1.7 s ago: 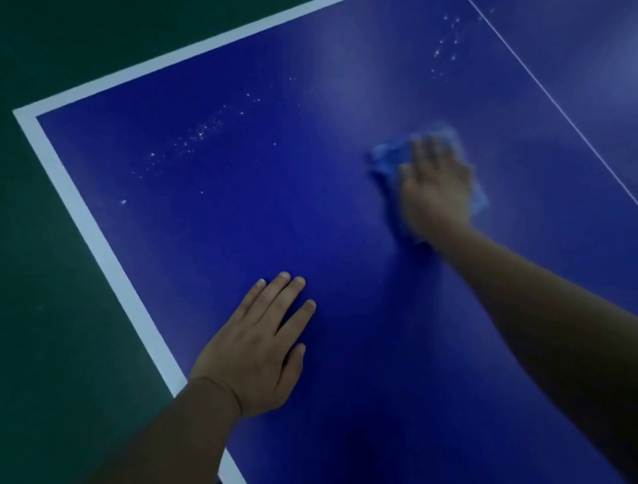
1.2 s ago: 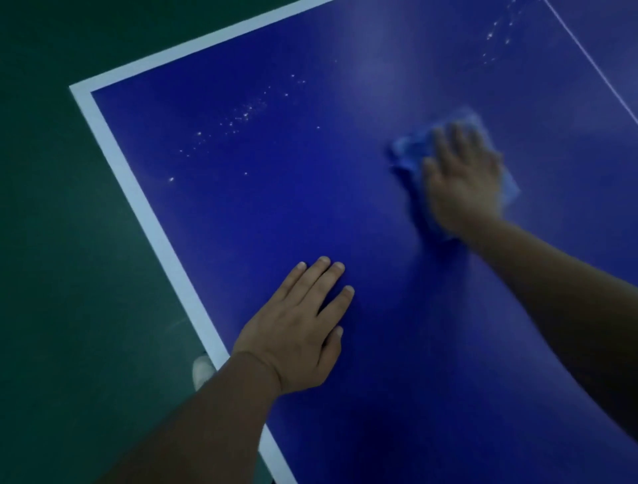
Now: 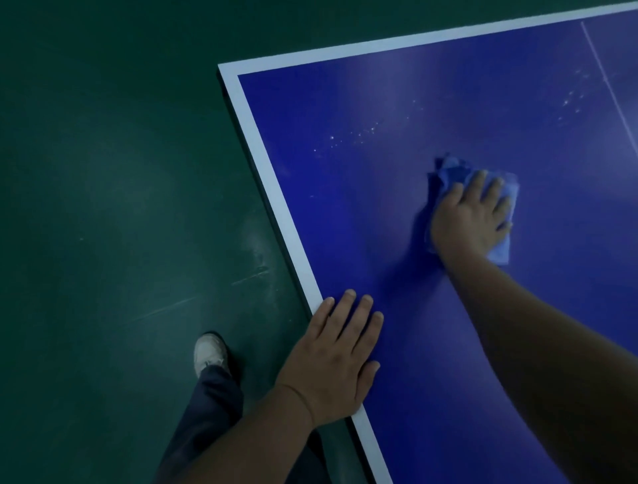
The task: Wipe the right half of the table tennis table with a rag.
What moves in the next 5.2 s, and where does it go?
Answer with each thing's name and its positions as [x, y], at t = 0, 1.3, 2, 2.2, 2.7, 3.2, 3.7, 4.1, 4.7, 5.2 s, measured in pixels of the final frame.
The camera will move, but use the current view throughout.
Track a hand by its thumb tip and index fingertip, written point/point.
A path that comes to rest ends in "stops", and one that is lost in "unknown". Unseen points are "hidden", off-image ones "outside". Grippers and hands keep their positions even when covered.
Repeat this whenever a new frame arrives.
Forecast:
blue rag: [476, 210] [410, 179] [493, 157] [356, 99] [344, 85] [308, 87] [298, 152] [308, 197] [408, 289] [361, 228]
left hand: [370, 360]/[367, 311] [369, 358]/[367, 310] [342, 212]/[333, 177] [339, 209]/[332, 177] [340, 209]/[336, 175] [341, 208]/[338, 173] [254, 242]/[251, 207] [244, 125]/[240, 92] [316, 113]/[325, 88] [312, 120]/[324, 93]
right hand: [464, 184]/[490, 172] [391, 169]/[397, 138] [479, 127]/[505, 124] [331, 93]/[337, 64] [322, 77]/[328, 47] [279, 79]/[285, 48] [276, 166]/[270, 138] [277, 202]/[285, 171] [387, 270]/[413, 252] [342, 200]/[377, 192]

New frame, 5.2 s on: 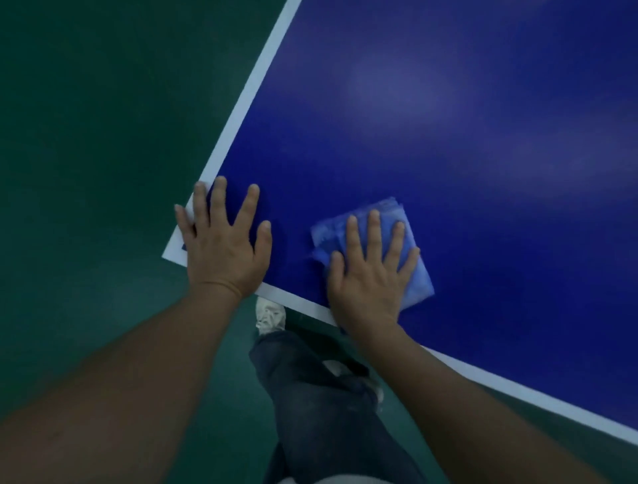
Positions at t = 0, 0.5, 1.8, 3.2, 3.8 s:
blue rag: [372, 259] [491, 368] [357, 80] outside [499, 23]
left hand: [262, 221]/[246, 187] [270, 226]/[265, 194] [275, 127]/[282, 101] [313, 73]/[308, 52] [315, 75]/[313, 52]
right hand: [339, 254]/[356, 218] [465, 345]/[488, 329] [327, 64]/[348, 43] outside outside

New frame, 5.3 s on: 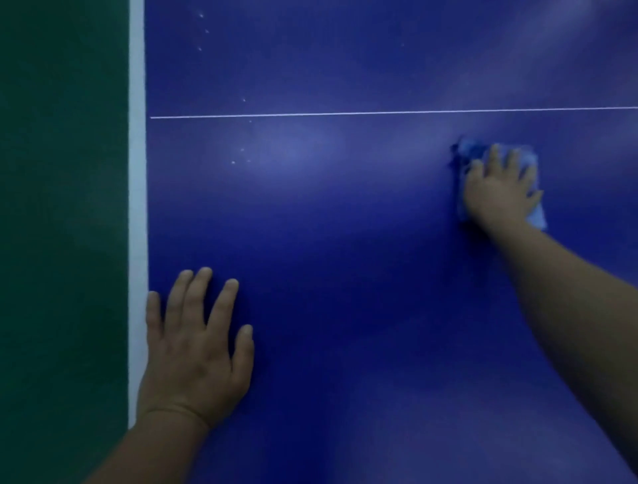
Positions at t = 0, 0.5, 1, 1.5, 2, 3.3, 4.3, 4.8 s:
blue rag: [499, 186] [435, 164] [264, 163] [202, 169] [218, 182] [180, 125] [285, 60] [217, 17]
left hand: [242, 325]/[224, 284] [242, 326]/[226, 287] [242, 331]/[228, 289] [245, 330]/[230, 290] [221, 330]/[216, 275] [179, 225]/[146, 197] [145, 69]/[128, 75] [147, 63]/[129, 72]
right hand: [478, 162]/[499, 148] [414, 143]/[435, 127] [234, 159]/[236, 125] [167, 175]/[163, 141] [189, 184]/[197, 152] [141, 130]/[152, 102] [258, 48]/[270, 29] [188, 18]/outside

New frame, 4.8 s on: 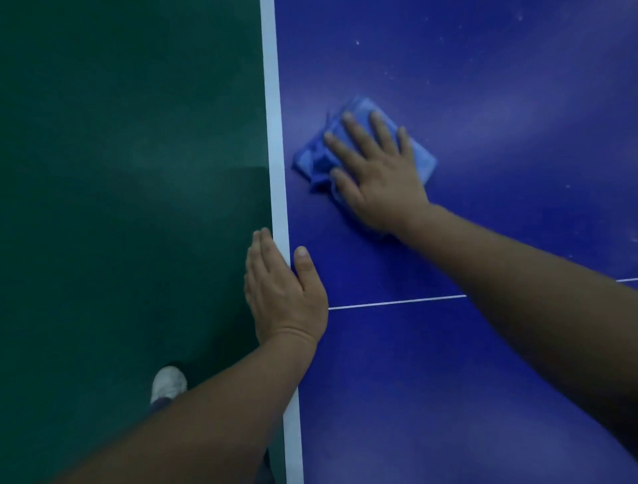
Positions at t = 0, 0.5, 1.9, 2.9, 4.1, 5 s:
blue rag: [365, 164] [324, 129] [495, 234] [327, 171] [377, 76] outside
left hand: [297, 249]/[261, 227] [297, 247]/[262, 228] [304, 251]/[258, 227] [306, 254]/[262, 227] [291, 180]/[248, 141] [291, 56]/[253, 41]
right hand: [333, 168]/[329, 132] [296, 142]/[286, 105] [468, 210]/[495, 185] [297, 188]/[289, 155] [352, 71]/[354, 42] outside

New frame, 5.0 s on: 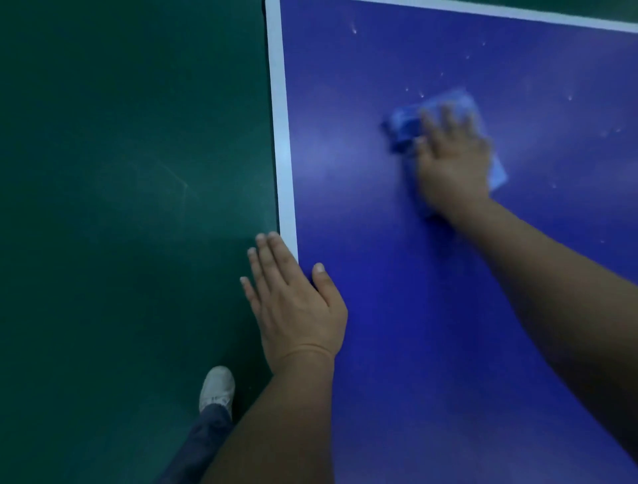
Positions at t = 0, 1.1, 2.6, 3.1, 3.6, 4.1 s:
blue rag: [446, 150] [397, 171] [369, 25] [296, 5] [299, 41] [337, 67]
left hand: [314, 267]/[268, 235] [321, 265]/[275, 237] [303, 136]/[260, 114] [304, 139]/[263, 115] [305, 145]/[263, 119] [303, 139]/[258, 115]
right hand: [420, 140]/[425, 113] [363, 166]/[373, 133] [335, 18]/outside [263, 2]/outside [258, 46]/[255, 17] [306, 62]/[315, 35]

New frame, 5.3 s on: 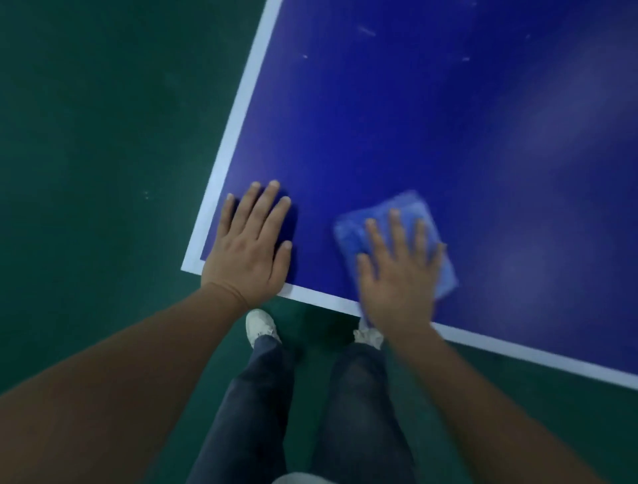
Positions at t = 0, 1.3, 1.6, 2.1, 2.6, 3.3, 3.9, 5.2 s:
blue rag: [396, 254] [574, 194] [353, 112] [399, 99] [411, 106] outside [328, 30] [526, 101]
left hand: [286, 241]/[282, 201] [301, 211]/[302, 180] [299, 212]/[303, 182] [300, 215]/[304, 187] [302, 218]/[305, 188] [303, 218]/[307, 187] [302, 217]/[306, 187] [336, 188]/[326, 160]
right hand: [367, 254]/[377, 223] [563, 163]/[592, 163] [323, 114]/[327, 84] [372, 84]/[395, 53] [382, 85]/[409, 60] outside [295, 26]/outside [506, 89]/[518, 61]

